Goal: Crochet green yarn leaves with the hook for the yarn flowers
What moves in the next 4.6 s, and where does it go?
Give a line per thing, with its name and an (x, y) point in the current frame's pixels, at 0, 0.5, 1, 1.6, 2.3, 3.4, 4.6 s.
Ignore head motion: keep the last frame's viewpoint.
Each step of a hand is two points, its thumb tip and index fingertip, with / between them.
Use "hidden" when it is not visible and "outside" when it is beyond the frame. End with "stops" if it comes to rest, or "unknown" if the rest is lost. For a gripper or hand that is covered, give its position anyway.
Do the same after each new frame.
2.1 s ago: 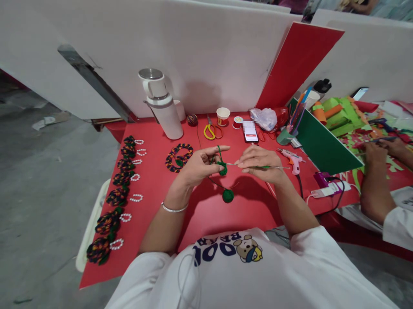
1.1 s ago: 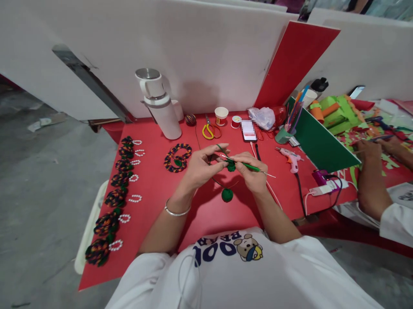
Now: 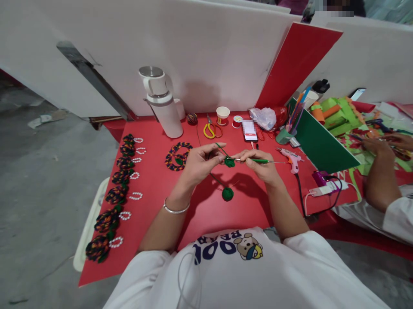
green-handled crochet hook: (258, 160) (258, 166) (258, 162) (258, 163) (255, 170) (244, 177) (259, 167)
right hand: (244, 161)/(240, 161) (240, 164)/(236, 164) (243, 160)/(239, 160) (244, 162)/(240, 162) (238, 166)/(233, 165) (230, 170)/(225, 169) (241, 167)/(236, 167)

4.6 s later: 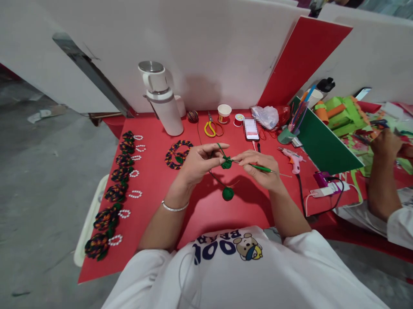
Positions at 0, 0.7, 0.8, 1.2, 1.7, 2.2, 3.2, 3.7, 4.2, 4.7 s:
green-handled crochet hook: (261, 168) (255, 169) (253, 170) (248, 173) (255, 168) (259, 162) (261, 160) (259, 165) (264, 166) (264, 167)
green crocheted yarn leaf: (226, 163) (230, 162) (231, 162) (232, 160) (230, 161) (228, 169) (226, 174) (234, 164) (231, 162) (231, 160)
left hand: (228, 161)/(228, 146) (233, 161)/(230, 144) (234, 161)/(230, 141) (234, 156)/(228, 138) (233, 161)/(231, 140) (231, 167)/(235, 147) (231, 173)/(242, 155) (237, 162)/(234, 145) (235, 158)/(231, 145) (234, 155)/(229, 144)
right hand: (243, 168)/(238, 167) (239, 163)/(235, 162) (238, 164)/(234, 162) (234, 164)/(232, 160) (241, 162)/(236, 159) (247, 168)/(242, 163) (251, 169)/(244, 168) (248, 164)/(242, 160) (251, 164)/(245, 164) (250, 163)/(244, 163)

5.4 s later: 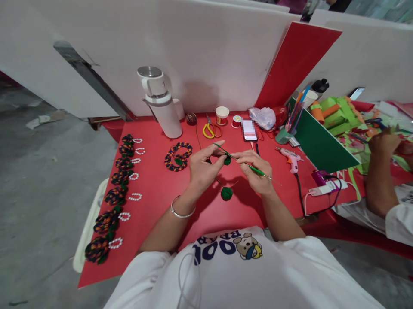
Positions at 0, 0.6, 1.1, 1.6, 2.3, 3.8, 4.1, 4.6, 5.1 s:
green-handled crochet hook: (256, 171) (246, 176) (246, 175) (254, 171) (244, 176) (265, 169) (264, 169) (254, 168) (255, 166)
green crocheted yarn leaf: (227, 160) (228, 160) (228, 159) (227, 159) (229, 161) (227, 171) (224, 173) (229, 173) (230, 168)
left hand: (224, 156)/(226, 145) (225, 155)/(226, 155) (225, 155)/(227, 155) (225, 154)/(226, 153) (228, 156)/(224, 142) (230, 168)/(236, 153) (225, 171)/(237, 158) (231, 170)/(239, 151) (229, 170)/(236, 150)
right hand: (241, 165)/(235, 164) (234, 169)/(229, 167) (233, 167)/(229, 166) (240, 162)/(236, 161) (231, 166)/(227, 164) (246, 171)/(242, 170) (249, 172)/(243, 172) (244, 165)/(237, 164) (246, 163)/(239, 159)

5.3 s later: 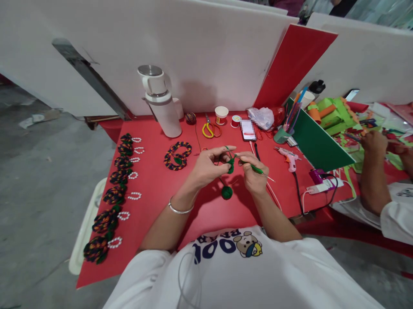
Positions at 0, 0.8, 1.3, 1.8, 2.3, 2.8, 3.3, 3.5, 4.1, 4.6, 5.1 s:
green crocheted yarn leaf: (230, 167) (228, 164) (230, 165) (233, 163) (236, 160) (233, 163) stops
left hand: (229, 168)/(236, 149) (232, 161)/(233, 149) (233, 163)/(235, 150) (233, 163)/(233, 143) (238, 161)/(230, 138) (239, 170)/(229, 136) (239, 172)/(231, 136) (240, 164)/(232, 138) (236, 159)/(231, 139) stops

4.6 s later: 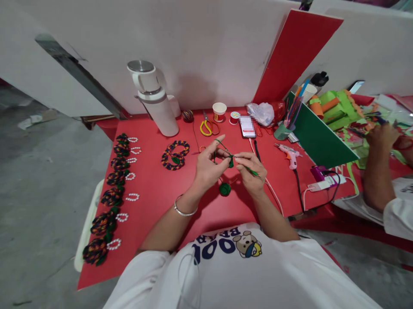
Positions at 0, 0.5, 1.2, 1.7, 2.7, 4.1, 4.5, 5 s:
green-handled crochet hook: (250, 171) (249, 171) (256, 166) (260, 166) (253, 173) stops
left hand: (231, 160)/(227, 136) (232, 160)/(226, 135) (235, 161)/(228, 137) (231, 160)/(225, 135) (226, 155)/(229, 139) (229, 154)/(221, 131) stops
right hand: (236, 165)/(233, 160) (236, 163)/(234, 158) (246, 162)/(241, 160) (248, 163)/(243, 166) (241, 167)/(234, 168) (245, 166)/(238, 168) stops

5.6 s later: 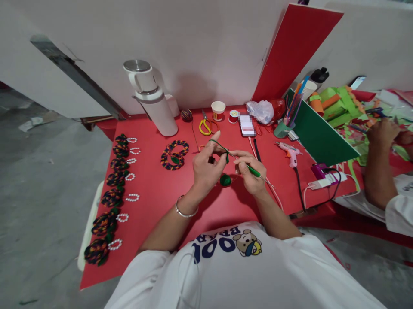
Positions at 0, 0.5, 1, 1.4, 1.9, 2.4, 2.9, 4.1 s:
green-handled crochet hook: (252, 171) (252, 167) (245, 176) (247, 172) (256, 171) (261, 167) (252, 166) (254, 153)
green crocheted yarn leaf: (226, 158) (229, 160) (229, 159) (225, 164) (221, 163) (220, 166) (226, 165) (233, 163)
left hand: (224, 154)/(223, 134) (228, 155)/(220, 130) (232, 157)/(217, 129) (230, 162)/(223, 135) (226, 159)/(221, 134) (224, 162)/(227, 140) (232, 163)/(232, 144) (241, 174)/(230, 140)
right hand: (240, 163)/(232, 165) (241, 160)/(234, 160) (230, 167)/(226, 161) (229, 169)/(228, 161) (235, 169)/(230, 166) (243, 167)/(237, 165) (238, 165)/(231, 162) (243, 147)/(240, 144)

